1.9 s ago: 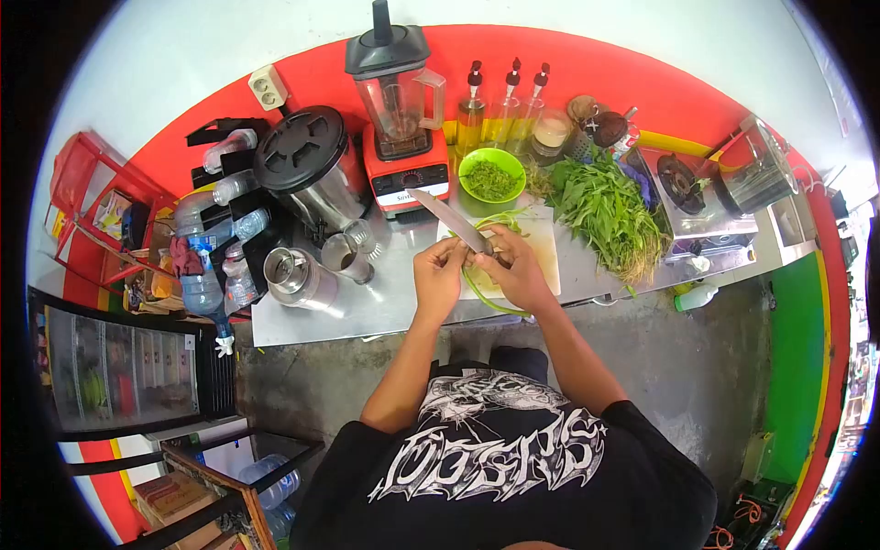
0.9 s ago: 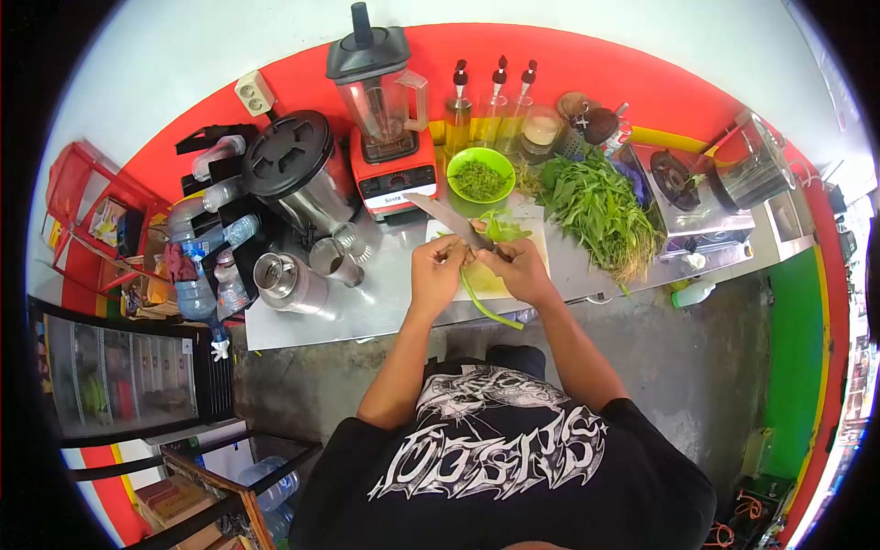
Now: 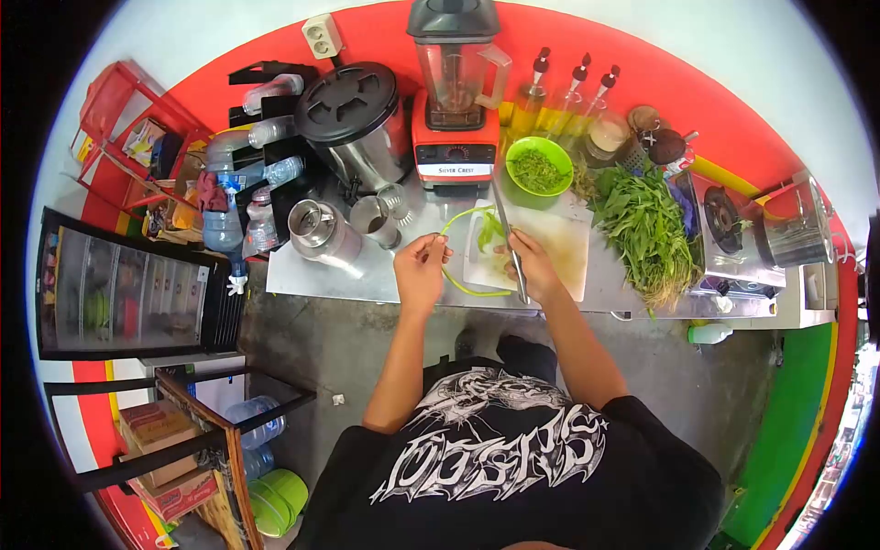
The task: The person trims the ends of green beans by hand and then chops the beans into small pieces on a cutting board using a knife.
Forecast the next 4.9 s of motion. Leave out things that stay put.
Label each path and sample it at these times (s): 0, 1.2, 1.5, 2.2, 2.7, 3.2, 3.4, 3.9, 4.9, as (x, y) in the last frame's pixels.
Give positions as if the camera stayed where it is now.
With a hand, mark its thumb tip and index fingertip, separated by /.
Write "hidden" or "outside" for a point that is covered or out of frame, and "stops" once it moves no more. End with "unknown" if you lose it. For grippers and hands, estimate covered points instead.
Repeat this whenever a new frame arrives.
kitchen knife: (509, 241) (573, 254) (581, 251) (562, 218) (575, 228) (505, 262) (522, 252) (541, 246) (519, 239)
long green vegetable stem: (441, 250) (542, 248) (545, 252) (532, 247) (461, 235) (449, 236) (458, 238) (484, 238) (490, 244)
left hand: (442, 234)/(447, 236) (548, 248)/(549, 244) (551, 257)/(552, 252) (535, 246)/(537, 244) (465, 234)/(466, 234) (453, 232)/(456, 230) (463, 234)/(467, 233) (488, 234)/(493, 231) (493, 244)/(497, 240)
right hand: (513, 232)/(505, 234) (583, 281)/(589, 243) (585, 277)/(594, 239) (567, 254)/(569, 232) (573, 224)/(567, 222) (508, 250)/(499, 254) (533, 250)/(520, 259) (557, 249)/(532, 252) (529, 260)/(526, 236)

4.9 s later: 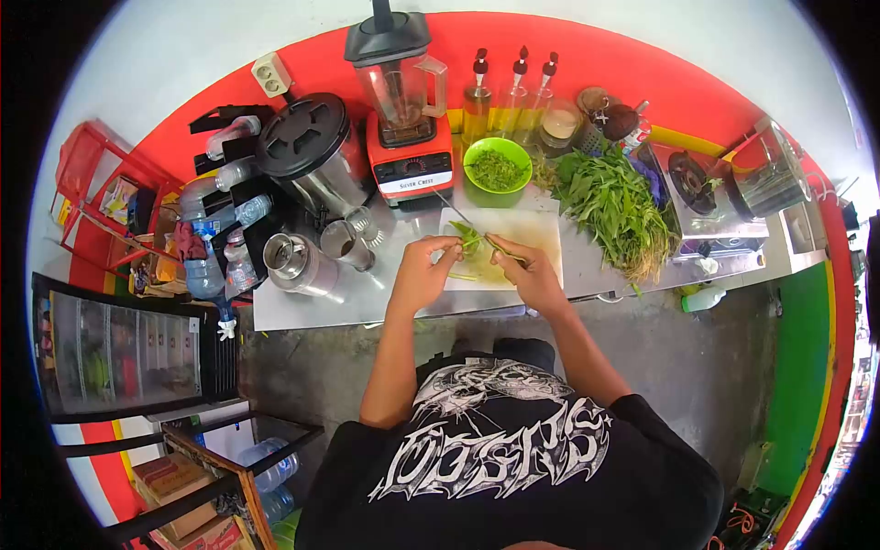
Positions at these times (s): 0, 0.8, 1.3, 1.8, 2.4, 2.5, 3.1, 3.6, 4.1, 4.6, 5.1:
kitchen knife: (483, 236) (460, 234) (484, 248) (559, 260) (520, 268) (519, 266) (512, 267) (514, 266) (509, 253) (523, 230) (535, 206)
long green vegetable stem: (455, 246) (404, 245) (421, 240) (505, 240) (495, 266) (494, 266) (499, 268) (497, 270) (492, 268) (481, 230) (513, 198)
left hand: (458, 246)/(462, 242) (404, 241)/(407, 235) (422, 236)/(424, 231) (504, 237)/(505, 235) (485, 255)/(488, 257) (481, 255)/(485, 256) (482, 260)/(484, 258) (480, 261)/(481, 260) (479, 253)/(481, 252) (471, 213)/(476, 207) (514, 193)/(519, 186)
right hand: (496, 255)/(489, 232) (464, 238)/(467, 225) (488, 242)/(491, 231) (560, 266)/(552, 262) (528, 280)/(528, 267) (528, 280)/(527, 262) (522, 292)/(520, 269) (522, 292)/(521, 268) (515, 278)/(515, 252) (510, 244)/(511, 247) (521, 226)/(520, 231)

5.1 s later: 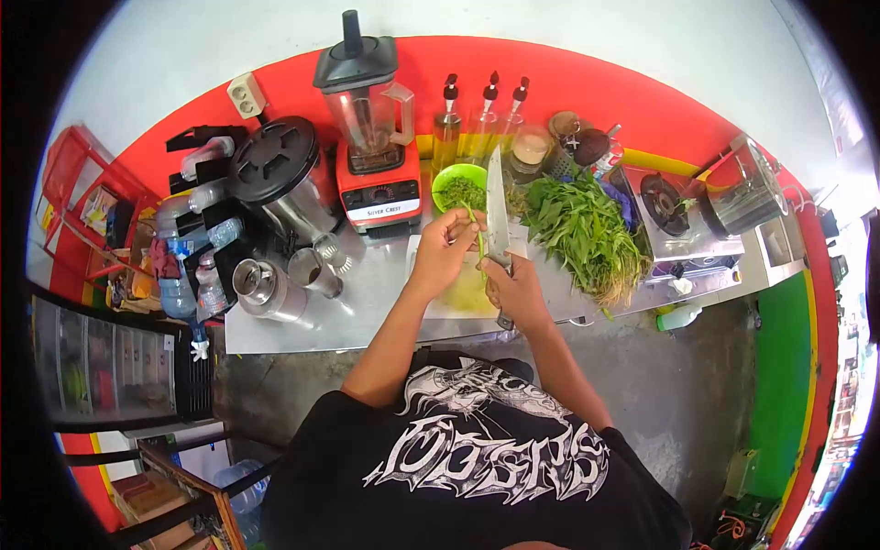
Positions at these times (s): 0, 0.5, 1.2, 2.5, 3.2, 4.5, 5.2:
kitchen knife: (498, 236) (496, 234) (448, 283) (456, 286) (471, 288) (452, 304) (450, 293)
long green vegetable stem: (476, 228) (478, 229) (423, 238) (443, 249) (457, 260) (447, 273) (452, 280)
left hand: (477, 223)/(482, 216) (474, 237)/(478, 231) (424, 238)/(429, 234) (446, 252)/(450, 247) (467, 272)/(473, 270) (446, 263)/(454, 264) (447, 272)/(454, 269)
right hand: (483, 257)/(483, 262) (487, 255)/(485, 264) (468, 298)/(463, 263) (473, 302)/(476, 270) (487, 306)/(489, 275) (484, 327)/(475, 294) (476, 319)/(467, 281)

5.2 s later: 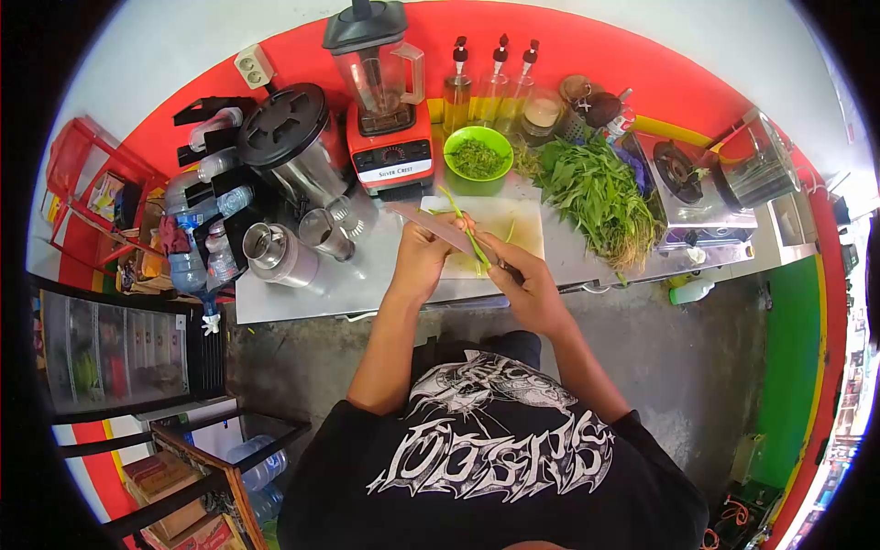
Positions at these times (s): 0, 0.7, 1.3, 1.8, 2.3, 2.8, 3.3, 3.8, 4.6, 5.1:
kitchen knife: (463, 242) (461, 248) (460, 237) (467, 243) (463, 247) (472, 230) (481, 229) (503, 209) (538, 233) (574, 251)
long green vegetable stem: (466, 230) (467, 239) (473, 236) (483, 249) (481, 254) (489, 249) (492, 244) (480, 248) (454, 245) (448, 255)
left hand: (461, 221)/(467, 218) (453, 211)/(462, 211) (462, 219)/(468, 217) (469, 219)/(474, 220) (469, 219)/(472, 221) (474, 231)/(484, 225) (491, 254)/(491, 255) (476, 255)/(475, 255) (453, 244)/(446, 243) (502, 240)/(500, 231)
right hand: (491, 268)/(481, 230) (491, 271)/(477, 241) (489, 262)/(480, 229) (495, 268)/(483, 235) (493, 270)/(481, 236) (494, 264)/(490, 228) (501, 256)/(506, 221) (514, 235)/(522, 208) (546, 255)/(554, 238) (577, 278)/(589, 259)

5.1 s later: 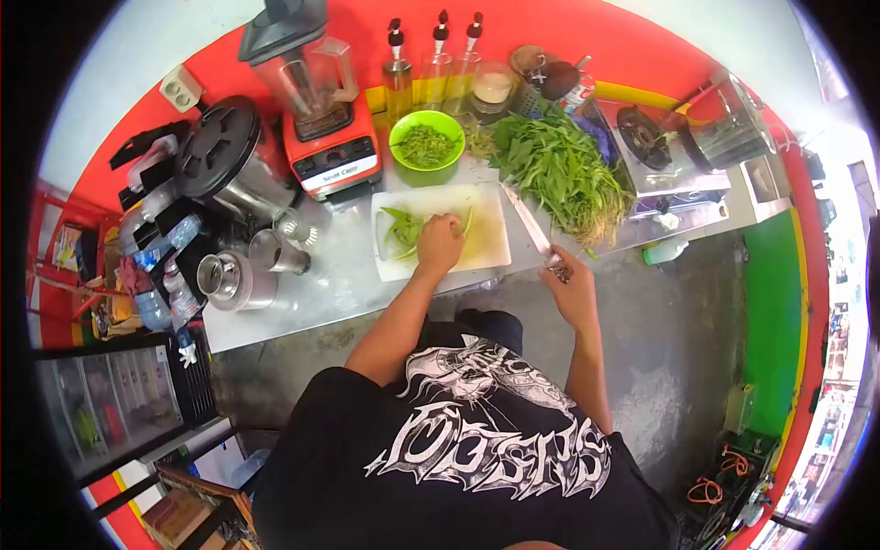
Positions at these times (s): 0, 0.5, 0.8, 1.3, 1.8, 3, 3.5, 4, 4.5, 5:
kitchen knife: (538, 238) (558, 254) (501, 239) (404, 248) (424, 241) (431, 252) (435, 254) (440, 254) (444, 267) (440, 275)
short green stem piece: (467, 221) (481, 205) (454, 184) (340, 206) (368, 197) (388, 233) (410, 243) (432, 261) (438, 283) (438, 297)
left hand: (461, 231)/(457, 222) (465, 221)/(461, 218) (448, 200)/(452, 190) (376, 211)/(380, 197) (400, 208)/(403, 197) (399, 207)/(408, 206) (417, 215)/(422, 214) (427, 225)/(438, 219) (430, 225)/(438, 223) (433, 235)/(443, 221)
right hand: (544, 267)/(554, 244) (563, 287)/(572, 264) (513, 268)/(516, 243) (428, 265)/(421, 233) (448, 258)/(441, 226) (458, 269)/(446, 238) (463, 272)/(453, 242) (471, 274)/(459, 243) (475, 287)/(464, 256) (474, 297)/(462, 263)

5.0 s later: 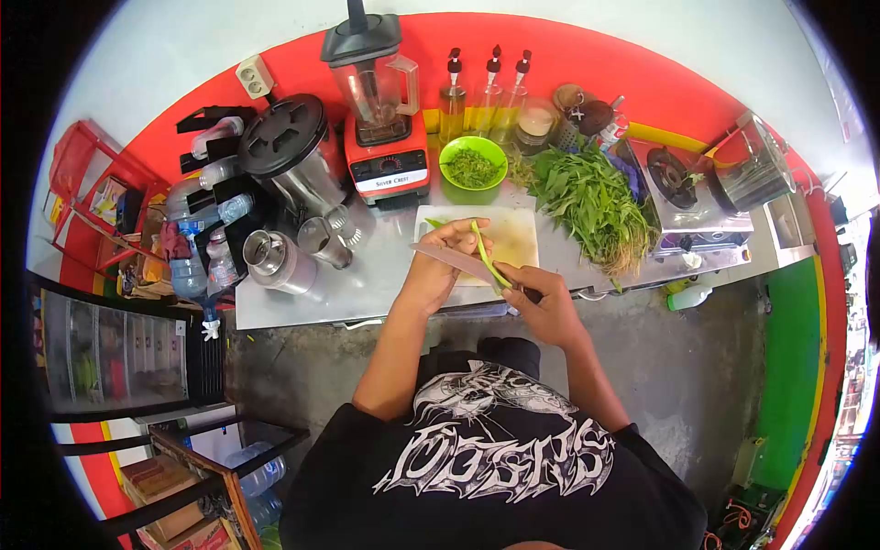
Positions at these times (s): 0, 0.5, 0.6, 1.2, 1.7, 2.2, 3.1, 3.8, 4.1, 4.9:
kitchen knife: (478, 269) (464, 272) (462, 272) (451, 260) (454, 255) (453, 249) (454, 253) (480, 251) (487, 257) (464, 261)
short green stem piece: (484, 256) (469, 263) (466, 265) (464, 265) (463, 270) (465, 256) (455, 273) (455, 265) (452, 253) (447, 254)
left hand: (476, 232)/(486, 222) (460, 242)/(461, 221) (456, 244)/(459, 223) (451, 245)/(458, 231) (446, 247)/(454, 235) (446, 254)/(463, 225) (462, 245)/(464, 236) (460, 248)/(462, 256) (445, 247)/(447, 251) (428, 232)/(433, 228)
right hand: (506, 293)/(499, 261) (493, 296)/(486, 268) (490, 296)/(483, 268) (480, 287)/(474, 258) (477, 276)/(473, 253) (481, 272)/(480, 246) (473, 271)/(476, 246) (494, 262)/(498, 244) (495, 273)/(499, 265) (469, 281)/(475, 270)

